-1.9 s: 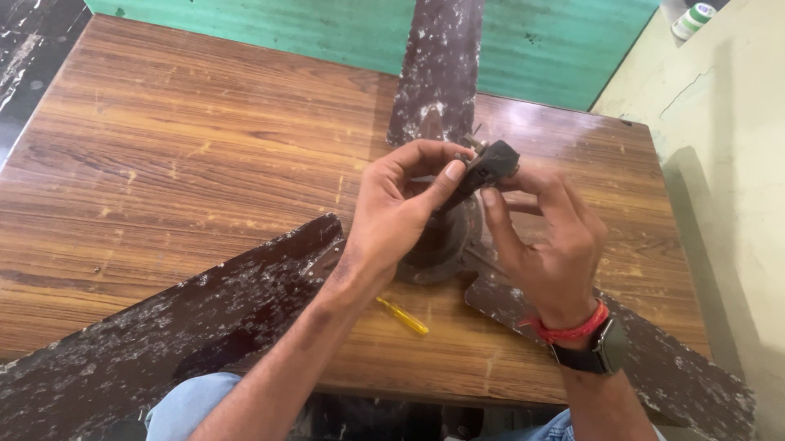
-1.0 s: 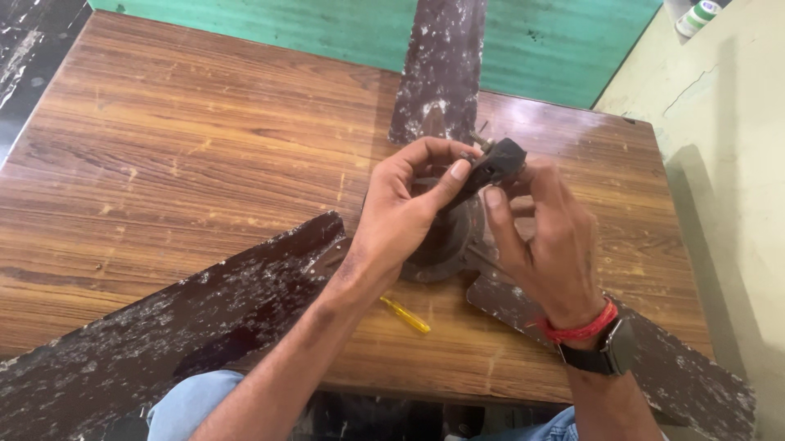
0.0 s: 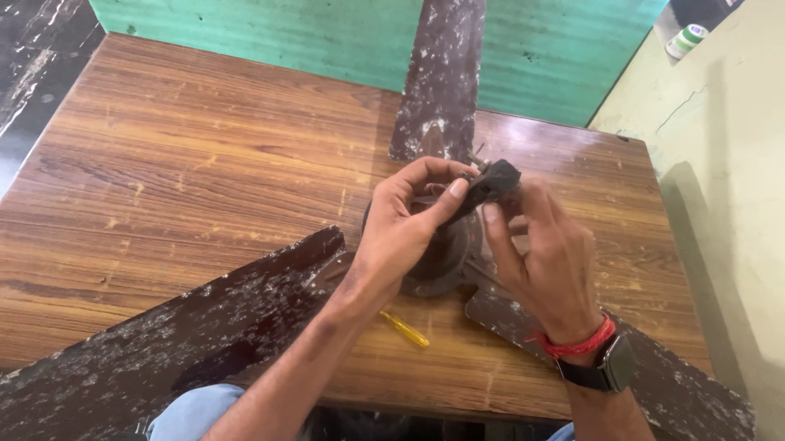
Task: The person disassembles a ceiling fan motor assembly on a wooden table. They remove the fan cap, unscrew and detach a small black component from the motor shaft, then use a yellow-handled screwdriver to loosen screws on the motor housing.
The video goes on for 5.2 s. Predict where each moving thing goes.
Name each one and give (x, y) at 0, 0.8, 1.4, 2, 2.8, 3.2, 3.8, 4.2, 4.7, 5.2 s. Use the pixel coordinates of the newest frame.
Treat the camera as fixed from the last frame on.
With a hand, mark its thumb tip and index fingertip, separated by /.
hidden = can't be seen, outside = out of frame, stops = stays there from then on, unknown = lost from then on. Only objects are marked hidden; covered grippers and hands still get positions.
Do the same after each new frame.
right hand: (490, 205)/(500, 194) (489, 205)/(498, 196) (499, 205)/(496, 189) (502, 202)/(492, 181) (500, 205)/(493, 182) (499, 202)/(490, 185) (499, 204)/(492, 174) (500, 202)/(505, 188) stops

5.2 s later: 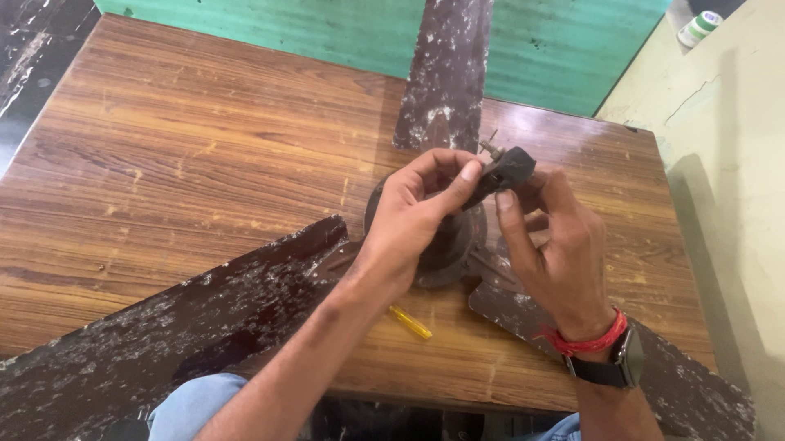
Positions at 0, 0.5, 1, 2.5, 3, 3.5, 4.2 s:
left hand: (474, 169)/(481, 166) (475, 168)/(482, 167) (475, 170)/(483, 163) (468, 196)/(490, 150) (472, 184)/(481, 148) stops
right hand: (506, 193)/(510, 178) (503, 193)/(507, 178) (503, 192)/(507, 175) (515, 188)/(516, 175) (506, 186)/(504, 165) (505, 187)/(482, 175) (499, 191)/(503, 172)

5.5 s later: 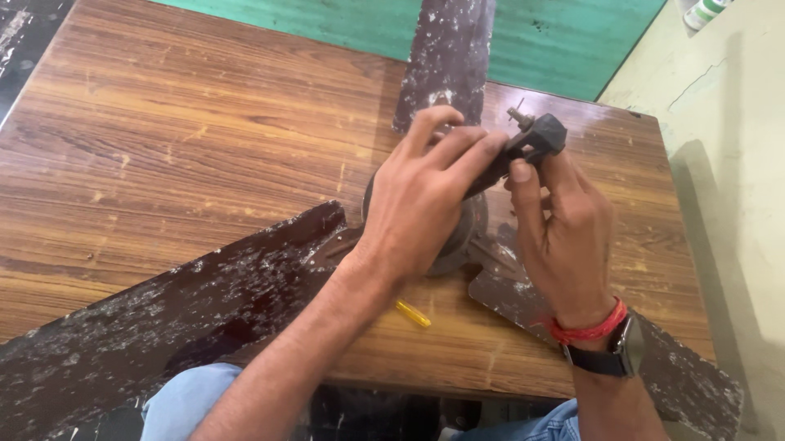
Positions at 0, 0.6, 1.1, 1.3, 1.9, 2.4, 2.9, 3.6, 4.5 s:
black fan downrod with shackle: (525, 147) (523, 148) (516, 149) (513, 150) (521, 153) (529, 150) (522, 150) (530, 186) (530, 186)
left hand: (471, 170)/(494, 127) (469, 171)/(489, 133) (476, 167)/(489, 129) (480, 168)/(492, 130) (479, 169)/(499, 131) (478, 174)/(502, 126) (484, 168)/(493, 129) (467, 163)/(495, 108) (420, 385)/(416, 349)
right hand: (520, 159)/(515, 139) (522, 171)/(519, 156) (515, 171)/(506, 161) (517, 171)/(506, 165) (525, 169)/(513, 161) (523, 169)/(530, 140) (517, 169)/(524, 137) (523, 168)/(526, 156) (428, 371)/(433, 349)

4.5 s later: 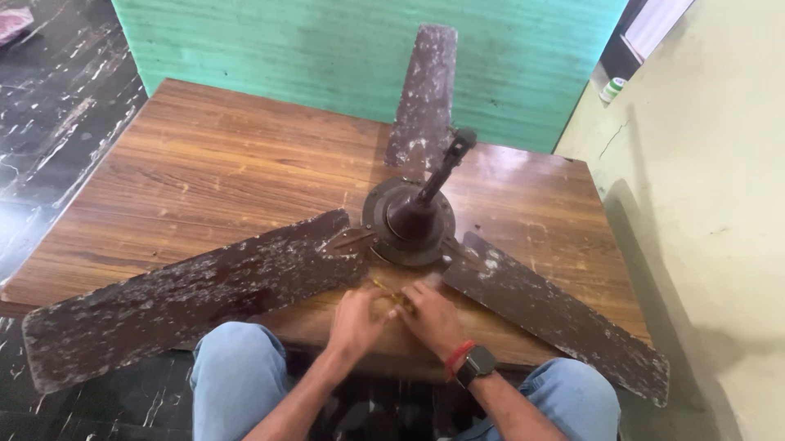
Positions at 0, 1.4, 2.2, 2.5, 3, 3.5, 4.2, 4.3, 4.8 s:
yellow-handled screwdriver: (390, 293) (412, 293) (369, 270) stops
black fan downrod with shackle: (454, 153) (454, 153) (454, 153) (454, 153) (454, 153) (454, 153) (409, 127) stops
left hand: (392, 314)/(388, 290) (389, 307)/(389, 301) (352, 275)/(352, 272) (356, 281)/(353, 273) (360, 249)/(358, 237) (398, 133)/(402, 114) (400, 141)/(405, 129) stops
right hand: (398, 310)/(401, 295) (413, 298)/(416, 281) (401, 300)/(407, 281) (398, 302)/(405, 282) (414, 275)/(410, 261) (441, 162)/(443, 149) (419, 148)/(426, 140) stops

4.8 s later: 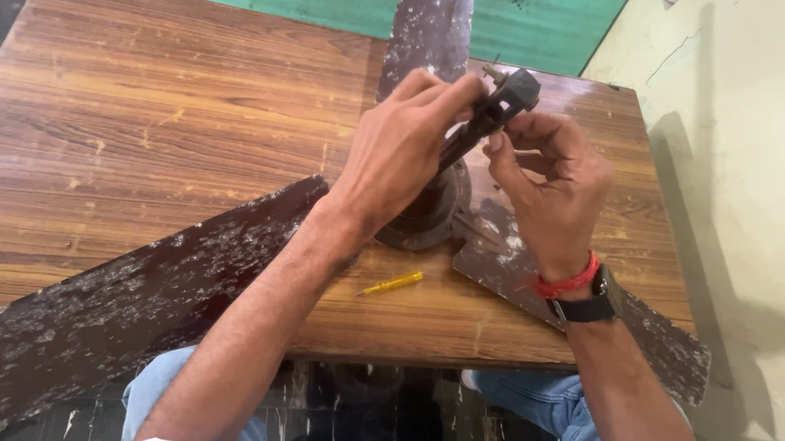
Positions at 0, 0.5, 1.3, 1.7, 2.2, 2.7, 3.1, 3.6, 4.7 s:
left hand: (466, 121)/(477, 95) (461, 114)/(472, 103) (457, 109)/(468, 98) (462, 99)/(459, 100) (456, 108)/(469, 95) (463, 109)/(474, 95) stops

